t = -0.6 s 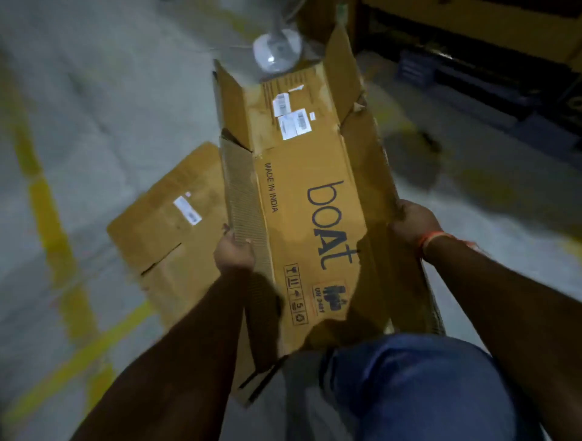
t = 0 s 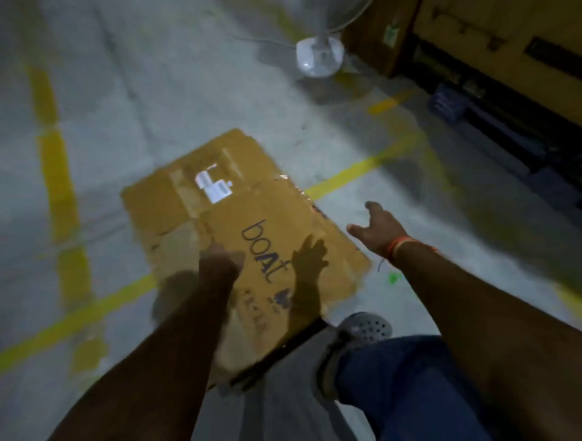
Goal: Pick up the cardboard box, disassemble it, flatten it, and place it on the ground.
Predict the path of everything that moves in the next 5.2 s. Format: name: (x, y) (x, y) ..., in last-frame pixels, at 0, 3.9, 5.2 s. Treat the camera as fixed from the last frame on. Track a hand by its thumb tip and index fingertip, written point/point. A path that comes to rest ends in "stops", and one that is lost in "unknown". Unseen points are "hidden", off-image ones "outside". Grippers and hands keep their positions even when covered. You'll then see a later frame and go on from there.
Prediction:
left hand: (243, 256)/(228, 255) (499, 312)/(468, 283) outside/(523, 356)
right hand: (348, 225)/(370, 204) (494, 380)/(536, 401) outside

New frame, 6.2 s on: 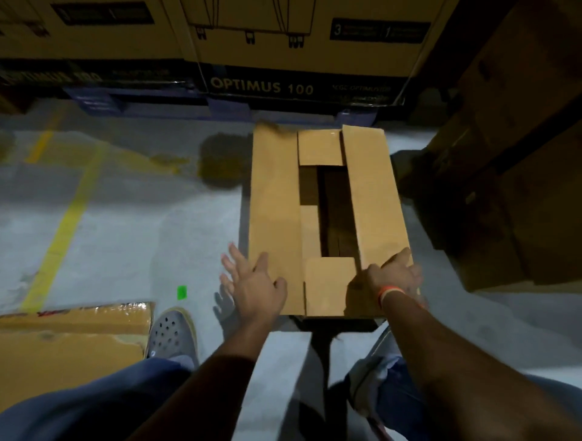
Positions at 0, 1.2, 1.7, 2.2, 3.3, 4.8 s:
Crompton ceiling fan box with clear tape: (326, 223) (280, 227) (281, 241) (303, 247) (283, 229) (289, 249)
left hand: (279, 277)/(264, 252) (193, 294)/(187, 263) (267, 289)/(255, 247) (282, 305)/(272, 275) (260, 245)/(248, 239) (254, 241)/(245, 213)
right hand: (372, 266)/(403, 255) (387, 269)/(397, 252) (315, 305)/(318, 269) (314, 329)/(320, 292) (280, 253)/(294, 261) (309, 208)/(310, 185)

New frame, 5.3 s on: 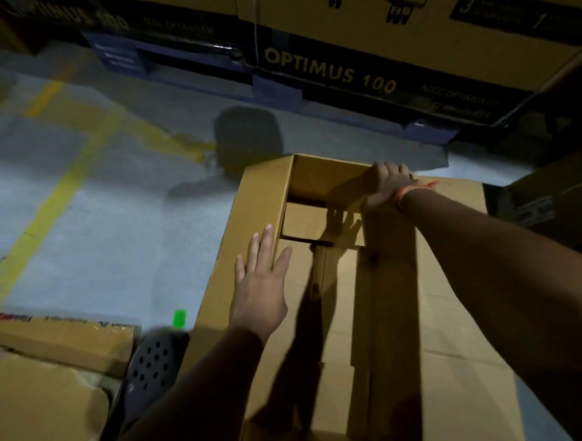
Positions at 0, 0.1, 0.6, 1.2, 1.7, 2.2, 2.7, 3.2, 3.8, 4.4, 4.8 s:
Crompton ceiling fan box with clear tape: (336, 296) (336, 300) (350, 313) (439, 309) (462, 273) (445, 290) (449, 273) (453, 310) (406, 320) (431, 304) (417, 284)
left hand: (271, 285)/(286, 244) (271, 285)/(288, 244) (261, 315)/(271, 268) (259, 270)/(284, 216) (269, 235)/(299, 157) (253, 202)/(260, 131) (259, 209)/(255, 134) (286, 225)/(285, 168) (302, 227)/(274, 173) (339, 294)/(331, 289) (375, 264)/(369, 261)
right hand: (364, 207)/(378, 159) (366, 209)/(377, 158) outside/(325, 378) (291, 429)/(307, 370) (351, 257)/(358, 195) (321, 412)/(319, 367) outside/(459, 360) (531, 379)/(557, 301) (561, 365)/outside outside (541, 375)/(509, 325)

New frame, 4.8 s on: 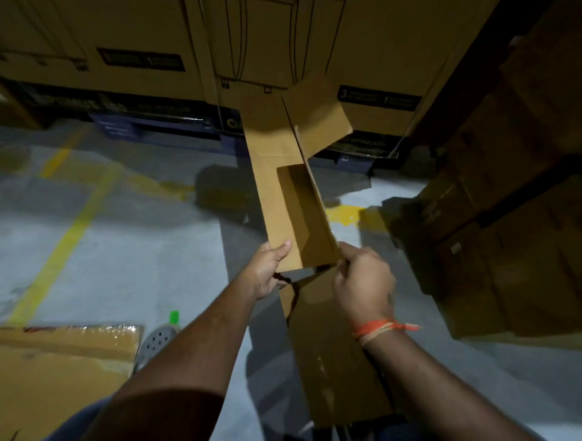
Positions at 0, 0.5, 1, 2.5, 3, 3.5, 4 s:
Crompton ceiling fan box with clear tape: (309, 246) (290, 271) (289, 267) (198, 261) outside outside outside
left hand: (292, 241)/(293, 243) (228, 263)/(222, 261) (246, 292)/(228, 280) (118, 266)/(113, 272) outside outside (104, 286)/(108, 271)
right hand: (345, 265)/(337, 250) (285, 312)/(284, 308) (327, 301)/(337, 294) (255, 269)/(256, 255) outside outside (216, 310)/(224, 278)

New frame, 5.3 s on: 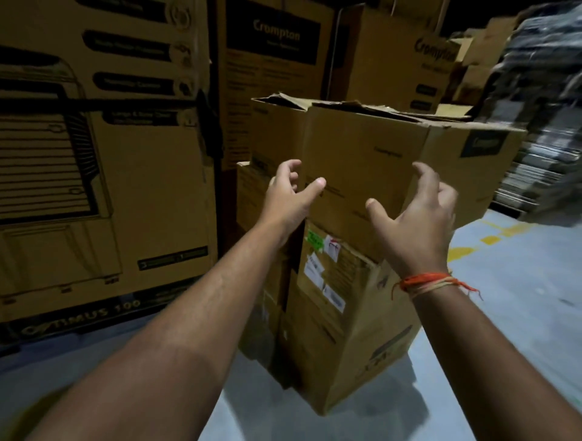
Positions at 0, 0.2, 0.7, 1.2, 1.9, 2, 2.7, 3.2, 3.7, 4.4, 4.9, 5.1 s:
Crompton ceiling fan box with torn seam: (400, 173) (400, 173) (372, 175) (375, 174) (337, 250) (234, 315) hidden outside outside outside outside outside
left hand: (322, 177)/(300, 160) (330, 152)/(304, 137) (324, 96)/(319, 110) (333, 101)/(311, 108) (139, 104)/(136, 116) (14, 106)/(27, 121) unknown
right hand: (374, 196)/(417, 163) (371, 162)/(422, 114) (403, 153)/(437, 124) (387, 162)/(434, 126) (244, 269)/(338, 171) (120, 335)/(218, 205) outside outside outside outside outside/(165, 430) outside/(194, 419)

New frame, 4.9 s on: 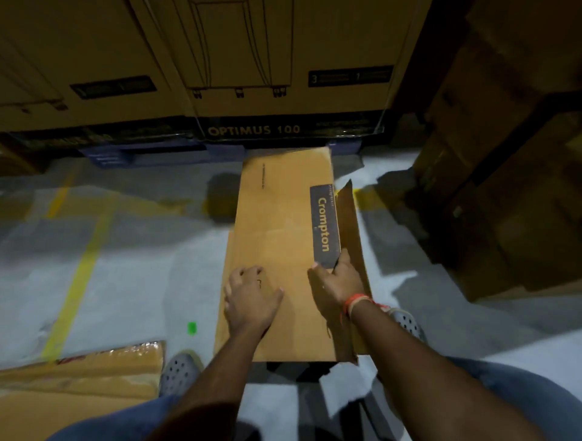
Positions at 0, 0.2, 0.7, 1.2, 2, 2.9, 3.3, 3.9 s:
Crompton ceiling fan box with torn seam: (286, 255) (299, 261) (272, 249) (302, 245) (308, 247) (288, 260) (289, 280) (284, 266)
left hand: (281, 287)/(260, 268) (275, 278)/(238, 268) (257, 257)/(230, 260) (280, 291)/(258, 264) (269, 288)/(260, 288) (248, 279)/(250, 298) (286, 367)/(277, 329) (275, 361)/(274, 361)
right hand: (312, 261)/(334, 253) (321, 278)/(360, 255) (310, 255)/(327, 239) (364, 244)/(389, 240) (361, 275)/(368, 257) (324, 272)/(336, 284) (335, 375)/(326, 304) (325, 361)/(332, 356)

